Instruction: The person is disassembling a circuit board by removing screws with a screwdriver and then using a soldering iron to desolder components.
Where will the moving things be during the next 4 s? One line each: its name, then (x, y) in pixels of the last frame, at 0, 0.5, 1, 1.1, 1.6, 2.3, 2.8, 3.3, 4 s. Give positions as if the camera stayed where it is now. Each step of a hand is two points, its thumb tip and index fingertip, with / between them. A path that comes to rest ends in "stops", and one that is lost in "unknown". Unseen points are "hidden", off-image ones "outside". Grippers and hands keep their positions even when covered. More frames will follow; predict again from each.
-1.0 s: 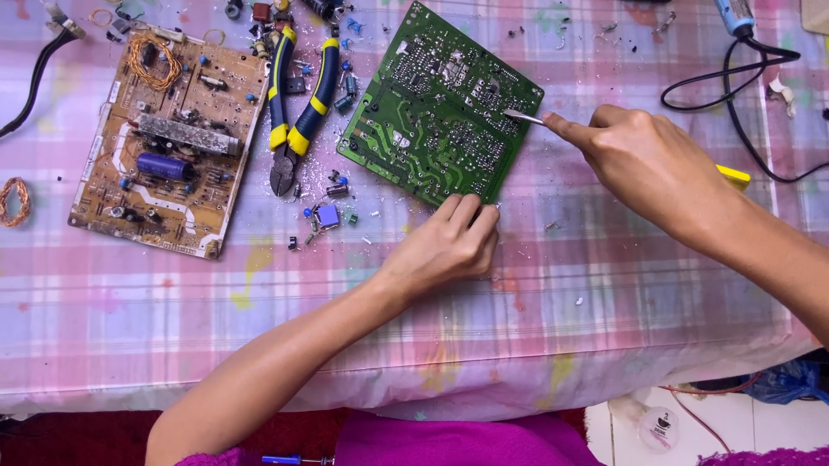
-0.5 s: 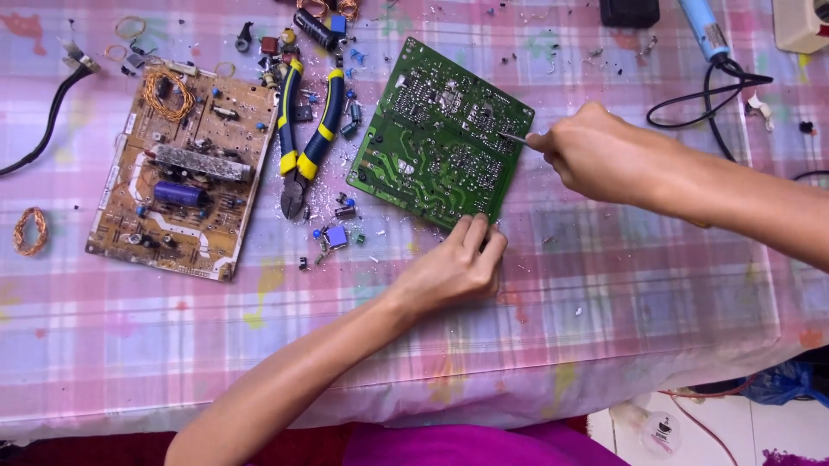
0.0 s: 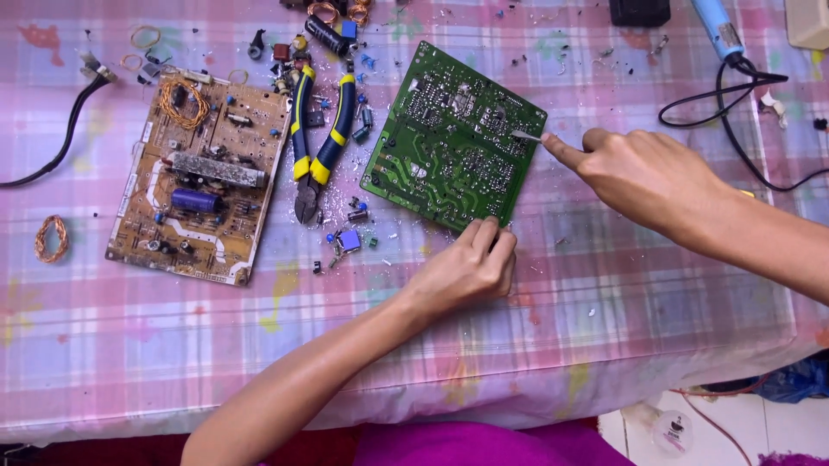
green circuit board: (453, 141) (452, 139) (453, 139) (453, 139) (467, 110) (482, 112) (482, 112) (476, 108) (475, 133)
yellow-handled screwdriver: (632, 164) (640, 150) (628, 149) (632, 152) (623, 173) (498, 218) (528, 222) (601, 194) (629, 167)
left hand: (497, 241)/(500, 241) (498, 240)/(504, 233) (492, 235)/(504, 230) (494, 240)/(497, 235) (434, 170)/(429, 176) (529, 262)/(538, 268) (537, 291)/(544, 286) (420, 183)/(417, 135) (480, 222)/(481, 224)
right hand: (620, 161)/(546, 130) (613, 147)/(541, 124) (564, 135)/(535, 130) (572, 146)/(544, 134) (611, 161)/(589, 118) (484, 185)/(466, 161) (517, 197)/(490, 184) (573, 190)/(546, 168) (605, 175)/(569, 153)

